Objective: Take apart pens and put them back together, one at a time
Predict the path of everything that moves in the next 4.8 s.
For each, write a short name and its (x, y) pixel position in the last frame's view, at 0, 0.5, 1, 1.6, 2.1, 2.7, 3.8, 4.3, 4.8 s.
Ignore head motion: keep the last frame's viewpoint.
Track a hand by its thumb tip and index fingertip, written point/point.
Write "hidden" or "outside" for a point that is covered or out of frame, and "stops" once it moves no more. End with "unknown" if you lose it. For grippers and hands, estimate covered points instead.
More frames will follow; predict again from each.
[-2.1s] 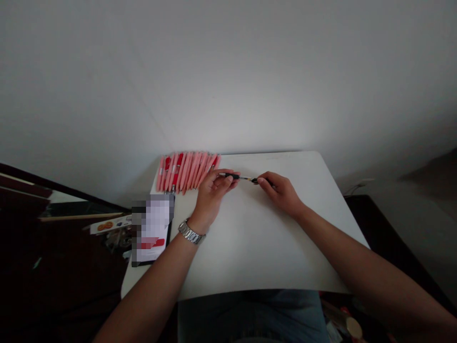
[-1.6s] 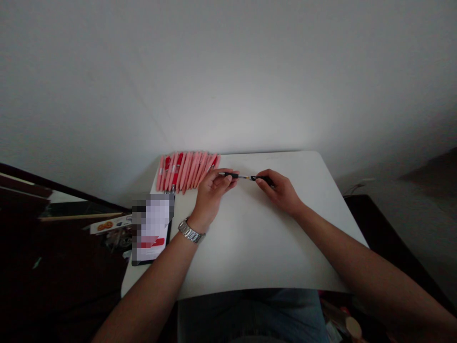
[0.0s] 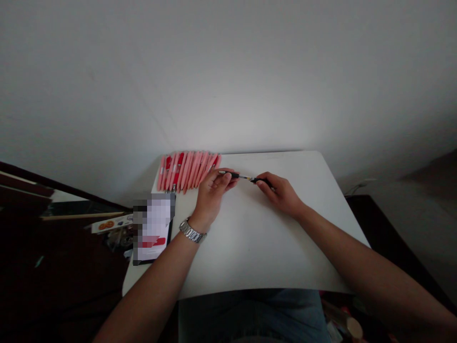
black retractable pen: (246, 177) (245, 177) (245, 179) (250, 176) (266, 182) (277, 179) (276, 180) (278, 175) (285, 169)
right hand: (257, 183)/(255, 184) (255, 187)/(251, 176) (258, 184)/(252, 183) (261, 179)/(259, 174) (280, 161)/(275, 169) (300, 154)/(291, 175) (292, 157)/(290, 174) (286, 158)/(280, 162) (285, 160)/(276, 155)

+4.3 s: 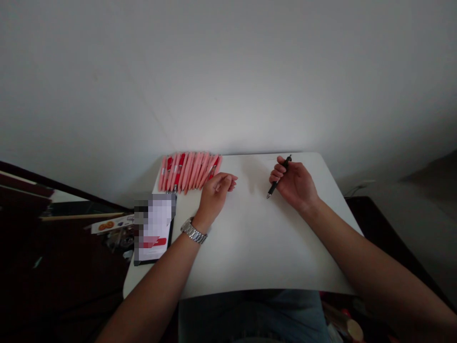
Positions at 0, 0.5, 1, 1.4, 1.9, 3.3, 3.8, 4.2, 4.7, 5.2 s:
black retractable pen: (279, 176) (286, 169) (292, 164) (293, 163) (293, 164) (311, 162) (312, 162) (312, 161) (305, 160) (314, 162)
right hand: (287, 159)/(281, 163) (286, 161)/(277, 156) (290, 165)/(286, 157) (292, 164)/(288, 157) (293, 163)/(292, 156) (310, 163)/(309, 153) (309, 162)/(313, 153) (311, 163)/(311, 155) (306, 162)/(302, 156) (310, 162)/(312, 154)

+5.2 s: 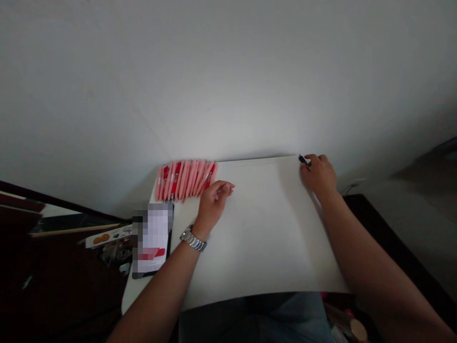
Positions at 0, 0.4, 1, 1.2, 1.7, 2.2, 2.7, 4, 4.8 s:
pink pen: hidden hidden (214, 174) (214, 174) (214, 174) (214, 174) (216, 176) (248, 188) (243, 187)
left hand: (231, 184)/(234, 187) (231, 185)/(234, 188) (232, 185)/(235, 188) (232, 185)/(235, 188) (233, 187)/(236, 189) (216, 184)/(214, 177) (216, 187)/(213, 185) (237, 191)/(236, 189) (231, 183)/(235, 180)
right hand: (304, 164)/(305, 157) (304, 164)/(306, 156) (262, 185)/(256, 171) (258, 191)/(251, 178) (258, 190)/(251, 178) (259, 190)/(252, 178) (259, 191)/(253, 178) (258, 190)/(253, 178) (255, 189)/(251, 190)

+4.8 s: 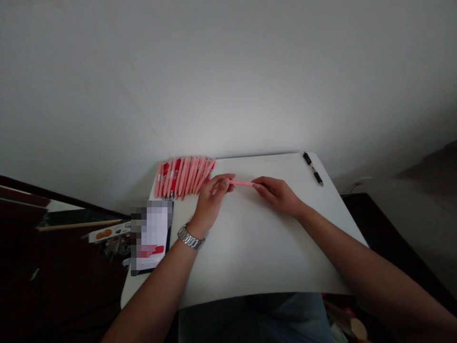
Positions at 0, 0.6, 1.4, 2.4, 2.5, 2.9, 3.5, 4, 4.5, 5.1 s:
pink pen: (243, 184) (242, 187) (240, 187) (243, 184) (242, 183) (243, 184) (246, 190) (247, 196) (244, 192) (244, 192)
left hand: (230, 180)/(234, 177) (229, 180)/(238, 173) (225, 178)/(235, 181) (234, 183)/(237, 175) (233, 183)/(237, 176) (233, 183)/(237, 177) (240, 186)/(244, 183) (238, 187)/(250, 183) unknown
right hand: (255, 187)/(251, 187) (251, 194)/(245, 197) (246, 196)/(246, 198) (252, 189)/(249, 189) (251, 189)/(249, 188) (251, 190)/(249, 188) (246, 198)/(246, 192) (249, 194)/(251, 210) (246, 196)/(247, 205) (247, 196)/(242, 200)

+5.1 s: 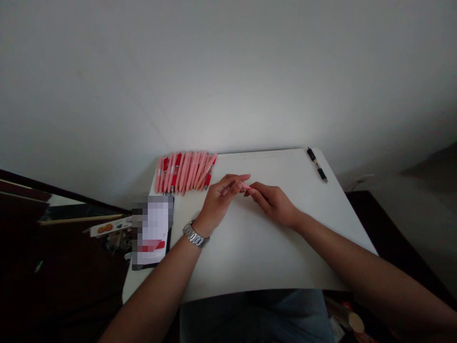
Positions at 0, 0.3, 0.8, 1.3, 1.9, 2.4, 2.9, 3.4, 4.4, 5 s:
pink pen: (247, 188) (248, 188) (252, 193) (251, 198) (245, 191) (244, 190) (244, 187) stops
left hand: (242, 183)/(249, 176) (242, 183)/(252, 176) (243, 185)/(253, 182) (243, 191)/(238, 201) (242, 185)/(237, 198) (240, 184)/(233, 197) (233, 178)/(227, 195) (232, 177)/(224, 196) (243, 187)/(246, 183) (242, 186)/(245, 183)
right hand: (250, 192)/(245, 197) (253, 188)/(248, 203) (252, 191)/(262, 207) (252, 196)/(265, 210) (248, 197)/(252, 207) (247, 196)/(246, 200) (251, 194)/(244, 186) stops

